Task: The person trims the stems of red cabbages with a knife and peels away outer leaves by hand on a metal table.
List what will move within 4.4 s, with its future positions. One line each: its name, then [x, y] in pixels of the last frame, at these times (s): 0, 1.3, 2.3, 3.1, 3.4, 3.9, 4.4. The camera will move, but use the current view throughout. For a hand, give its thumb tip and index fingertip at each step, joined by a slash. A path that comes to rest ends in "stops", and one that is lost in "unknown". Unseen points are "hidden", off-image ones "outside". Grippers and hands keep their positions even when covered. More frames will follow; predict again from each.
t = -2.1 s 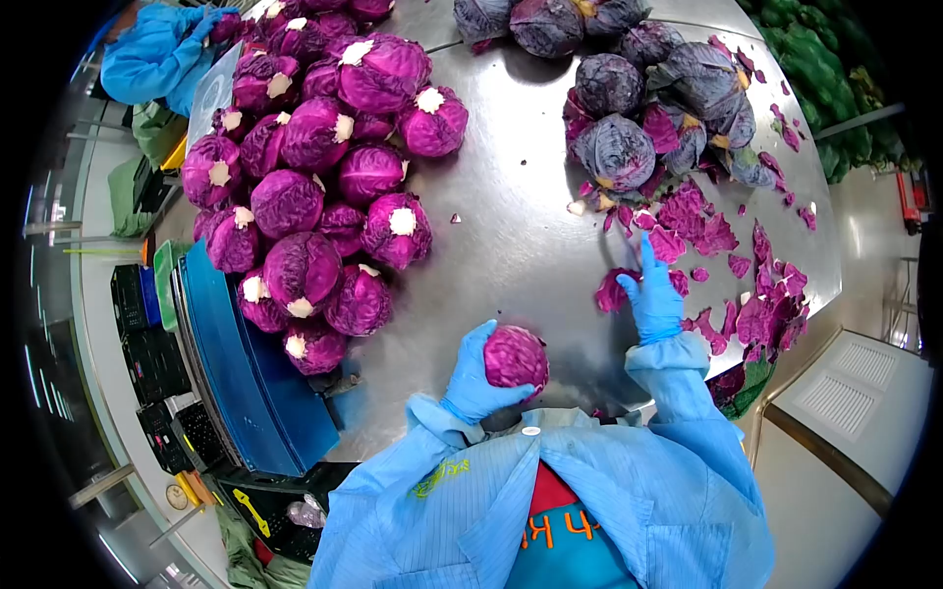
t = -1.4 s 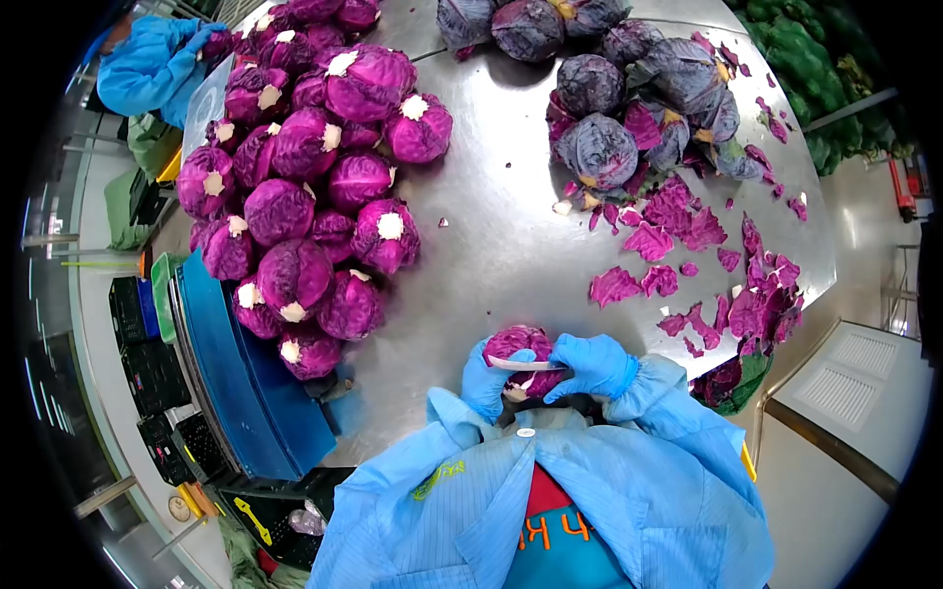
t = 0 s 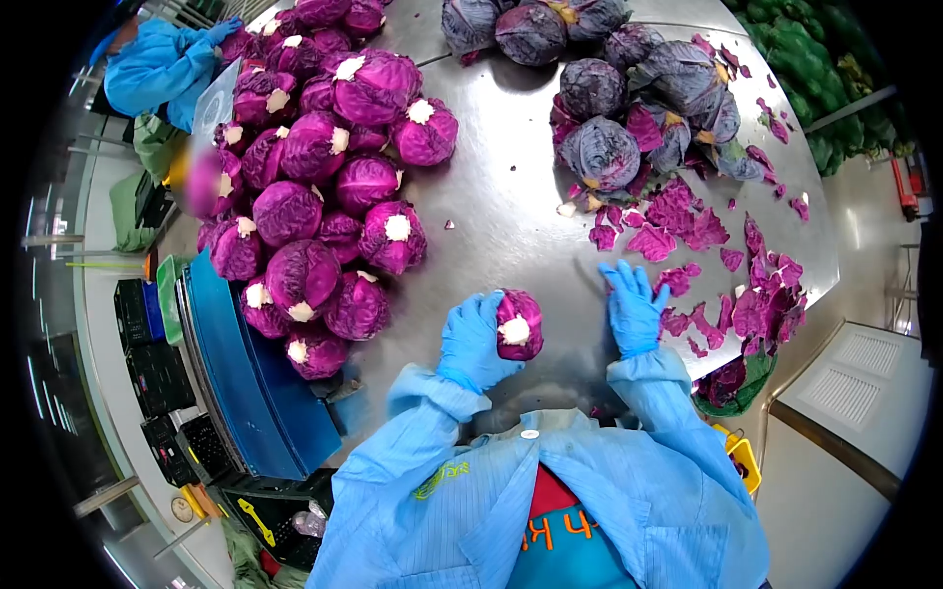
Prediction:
trimmed red cabbage: [511, 325] [535, 323] [533, 321] [536, 321] [532, 325] [499, 353] [537, 338]
knife with wooden handle: hidden [550, 315] [551, 320] [561, 305] [532, 286] hidden hidden
purple leaf with white base: hidden hidden hidden hidden hidden [640, 288] [695, 288]
left hand: [517, 364]/[494, 290] [561, 348]/[503, 297] [561, 346]/[498, 297] [559, 350]/[503, 290] [554, 357]/[507, 300] [511, 394]/[485, 322] [563, 363]/[522, 326]
right hand: [614, 298]/[607, 270] [558, 322]/[574, 344] [559, 329]/[574, 345] [551, 317]/[554, 283] [544, 320]/[541, 299] [659, 289]/[667, 269] [548, 346]/[565, 325]

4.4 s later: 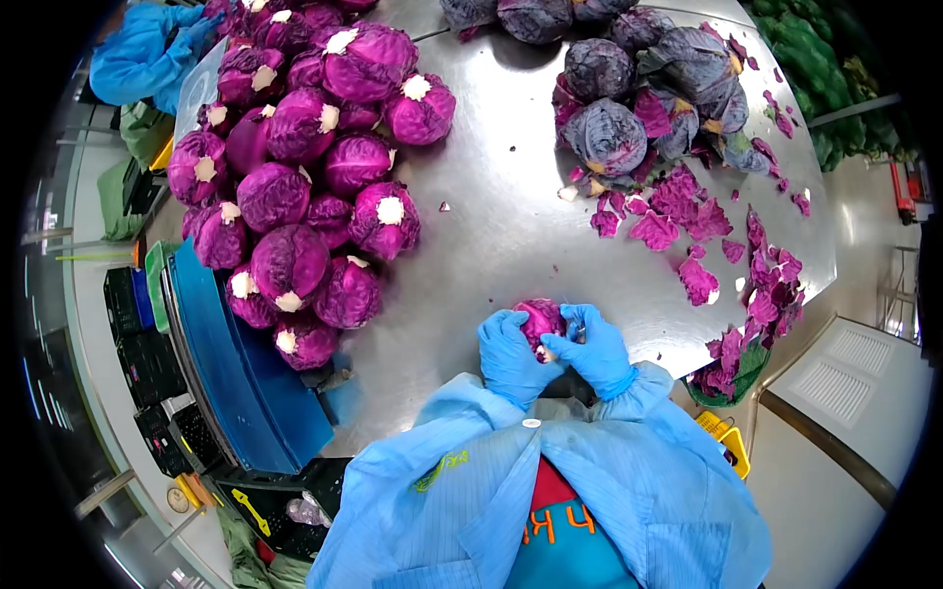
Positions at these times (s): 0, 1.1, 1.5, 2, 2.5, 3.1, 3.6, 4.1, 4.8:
trimmed red cabbage: [536, 328] [555, 323] [560, 323] [554, 331] [539, 327] [546, 317] [547, 325] [539, 313] [497, 321]
knife with wooden handle: hidden [592, 291] [588, 282] [589, 293] [590, 304] [661, 301] [587, 310] [648, 328] hidden
purple cabbage leaf: hidden hidden hidden hidden hidden [616, 326] [671, 251] stops
left hand: [563, 355]/[521, 316] [582, 351]/[554, 291] [587, 352]/[557, 292] [574, 362]/[544, 294] [557, 362]/[532, 305] [564, 344]/[532, 282] [561, 351]/[540, 289] [562, 339]/[518, 278] [523, 344]/[470, 298]
right hand: [549, 337]/[566, 315] [575, 314]/[574, 302] [574, 309]/[572, 285] [567, 275]/[570, 270] [570, 311]/[571, 312] [632, 321]/[634, 312] [570, 324]/[570, 308] [631, 368]/[623, 358] [590, 299]/[589, 278]

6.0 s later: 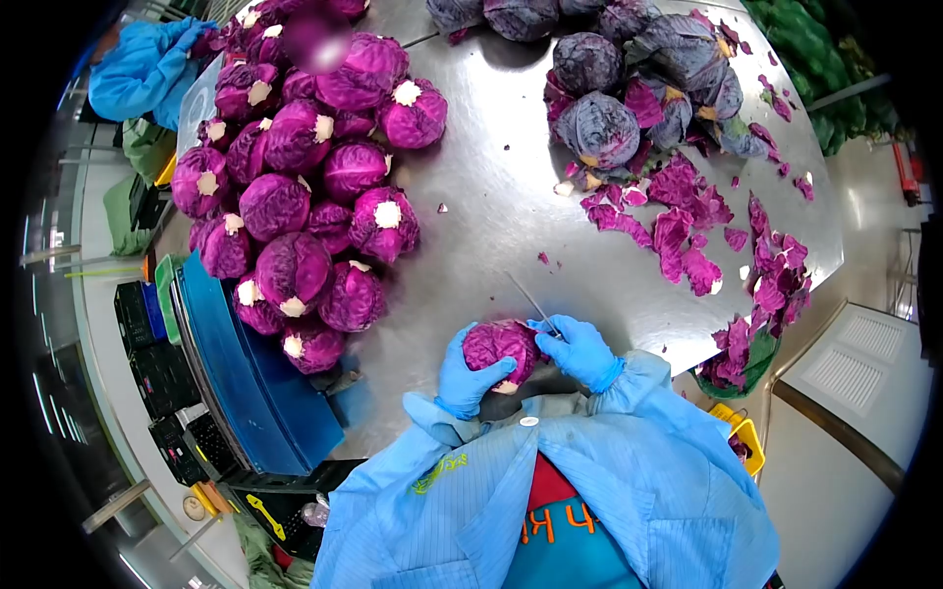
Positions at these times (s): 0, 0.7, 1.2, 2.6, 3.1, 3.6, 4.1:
trimmed red cabbage: [501, 353] [514, 326] [531, 320] [531, 314] stops
knife with wooden handle: [542, 315] [568, 304] hidden [547, 318] [546, 312] [541, 293] [562, 284]
left hand: [509, 362]/[480, 327] [491, 314]/[469, 306] [556, 347]/[499, 289] [557, 339]/[503, 286] stops
right hand: [535, 342]/[539, 328] [564, 313]/[557, 294] [569, 339]/[581, 344] [558, 333]/[574, 338] [556, 317]/[568, 330] [549, 303]/[563, 316] [549, 314]/[555, 293]

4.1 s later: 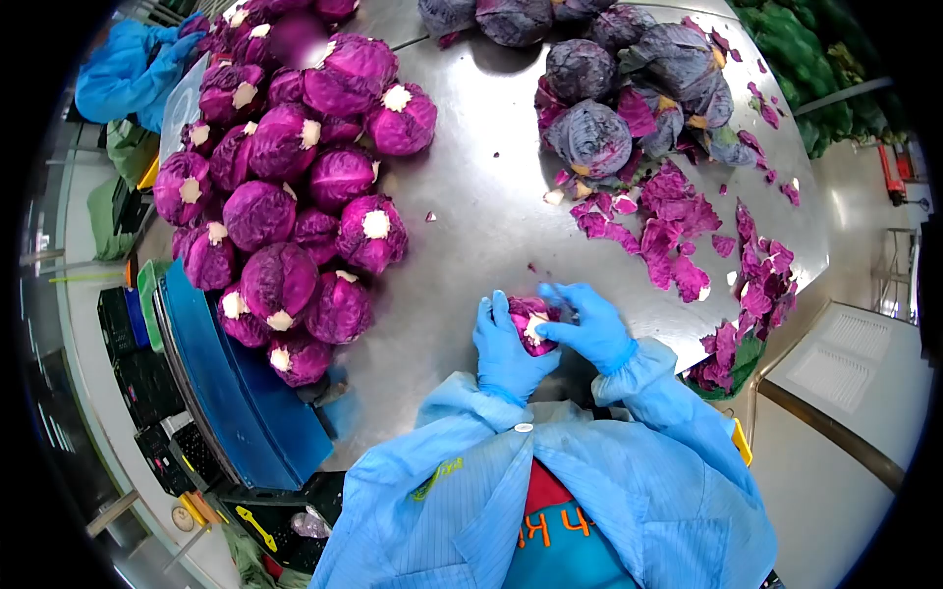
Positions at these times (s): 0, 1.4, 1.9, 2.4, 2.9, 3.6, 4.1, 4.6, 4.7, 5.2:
trimmed red cabbage: [530, 325] [510, 339] [517, 335] [504, 343] [491, 345] [467, 339] [478, 330] [503, 366] [506, 359] [515, 357]
knife with wooden handle: [554, 294] [536, 300] [565, 283] [589, 269] [541, 288] [541, 296] [541, 302] [536, 309] [535, 311] [531, 317]
cupped purple cabbage leaf: hidden hidden hidden [559, 329] [547, 325] [573, 264] [527, 280] stops
broad purple cabbage leaf: hidden hidden hidden hidden hidden hidden hidden [592, 159] [553, 193] [487, 230]
left hand: [554, 349]/[495, 297] [535, 371]/[486, 305] [542, 362]/[495, 302] [532, 372]/[482, 314] [509, 364]/[456, 311] [454, 356]/[460, 319] [459, 344]/[470, 308] [500, 401]/[497, 326] [510, 395]/[494, 320] [516, 384]/[510, 322]
right hand: [542, 326]/[547, 303] [519, 333]/[528, 305] [523, 333]/[521, 301] [605, 284]/[599, 276] [542, 313]/[540, 281] [507, 357]/[518, 297] [531, 326]/[523, 300] [596, 200]/[607, 166] [560, 253]/[561, 222] [531, 359]/[529, 335]

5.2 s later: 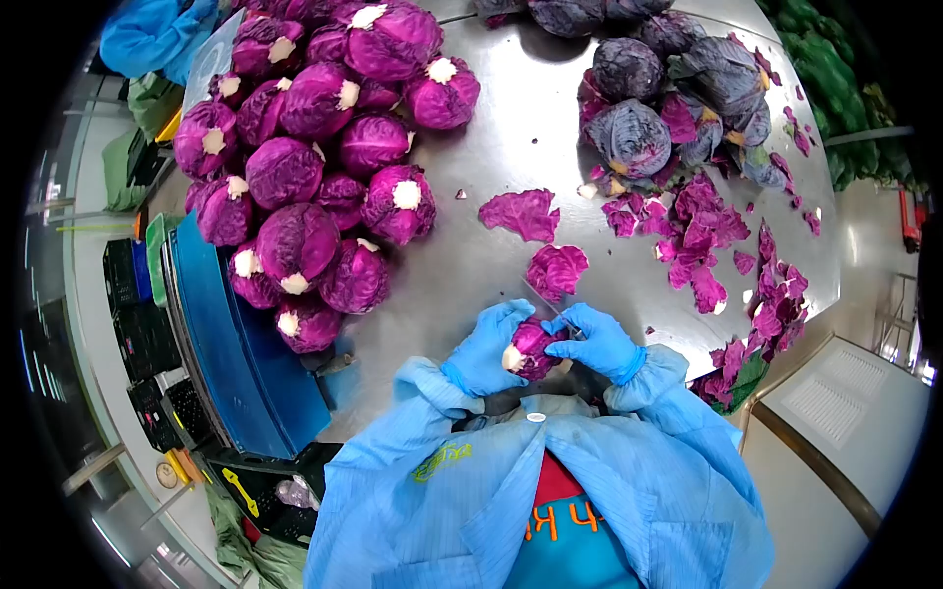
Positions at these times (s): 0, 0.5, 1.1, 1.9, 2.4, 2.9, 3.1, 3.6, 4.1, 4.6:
trimmed red cabbage: [532, 348] [535, 344] [539, 343] [488, 320] [493, 315] [488, 302] stops
knife with wooden handle: [553, 309] [685, 188] [549, 335] [575, 238] [586, 262] [597, 283] [600, 291] stops
pile of purple leaf scraps: [732, 258] [732, 258] [732, 258] [732, 258] [775, 310] [791, 343] [795, 335] [790, 332] [715, 359] hidden
green mesh waste bag: [740, 380] [740, 380] [740, 380] [740, 380] [740, 380] [740, 380] [740, 380] [740, 380] [740, 380] [700, 349]
cupped purple cabbage leaf: [556, 271] [556, 271] [556, 271] [598, 273] hidden hidden hidden hidden hidden hidden
broad purple cabbage leaf: [520, 214] [520, 214] [520, 214] [554, 208] hidden hidden hidden hidden hidden hidden
left hand: [531, 375]/[532, 311] [535, 374]/[531, 309] [548, 365]/[542, 321] [508, 345]/[467, 293] [504, 327]/[448, 284] [668, 313]/[675, 258] [702, 305]/[713, 230] [755, 348]/[782, 282] [674, 335]/[679, 316] [661, 344]/[660, 328]
right hand: [549, 352]/[549, 327] [659, 216]/[679, 189] [541, 365]/[544, 338] [556, 231]/[557, 210] [733, 331]/[749, 319] [616, 297]/[633, 264] [784, 302]/[803, 293] [781, 279]/[785, 260] [738, 347]/[745, 336] [688, 314]/[689, 313]

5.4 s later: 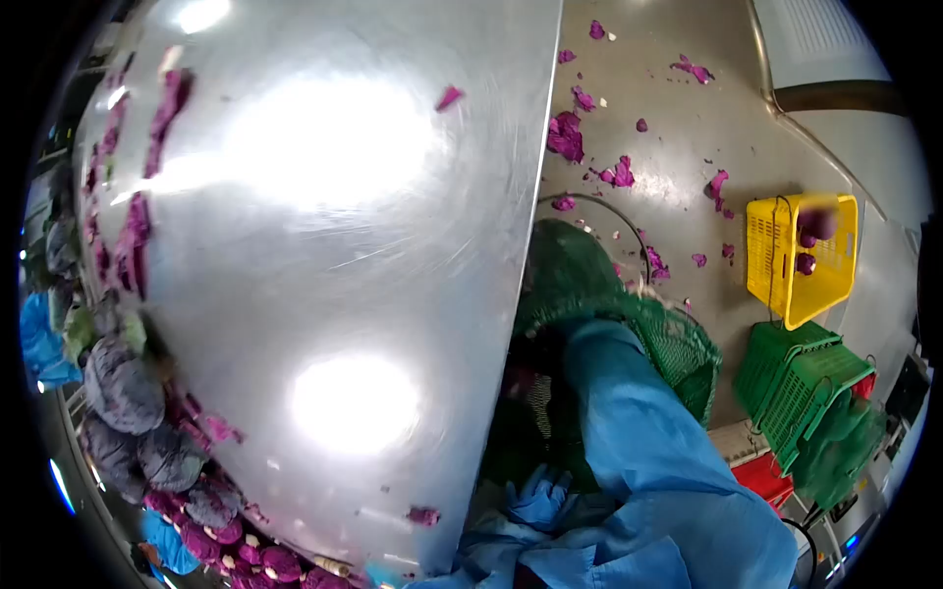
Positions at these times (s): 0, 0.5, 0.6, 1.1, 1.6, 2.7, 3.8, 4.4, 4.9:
trimmed red cabbage: [326, 584] [326, 584] [326, 584] [326, 584] [326, 584] [326, 584] [346, 583] [312, 588] [325, 587]
knife with wooden handle: [321, 562] [321, 562] [321, 562] [321, 562] [321, 562] outside [339, 568] [335, 562] hidden
green mesh waste bag: [604, 339] [641, 318] [651, 313] [625, 298] [591, 419] stops
left hand: [574, 491]/[558, 464] [573, 478]/[551, 471] [580, 484]/[562, 473] [573, 475]/[551, 453] outside/[526, 582] outside outside/[321, 576] outside/[298, 584] outside/[300, 587]
right hand: [540, 314]/[541, 291] [520, 284]/[525, 257] [527, 287]/[531, 258] [527, 294]/[527, 272] [649, 414]/[646, 384] outside [332, 575]/[346, 571] [327, 569]/[344, 566] outside

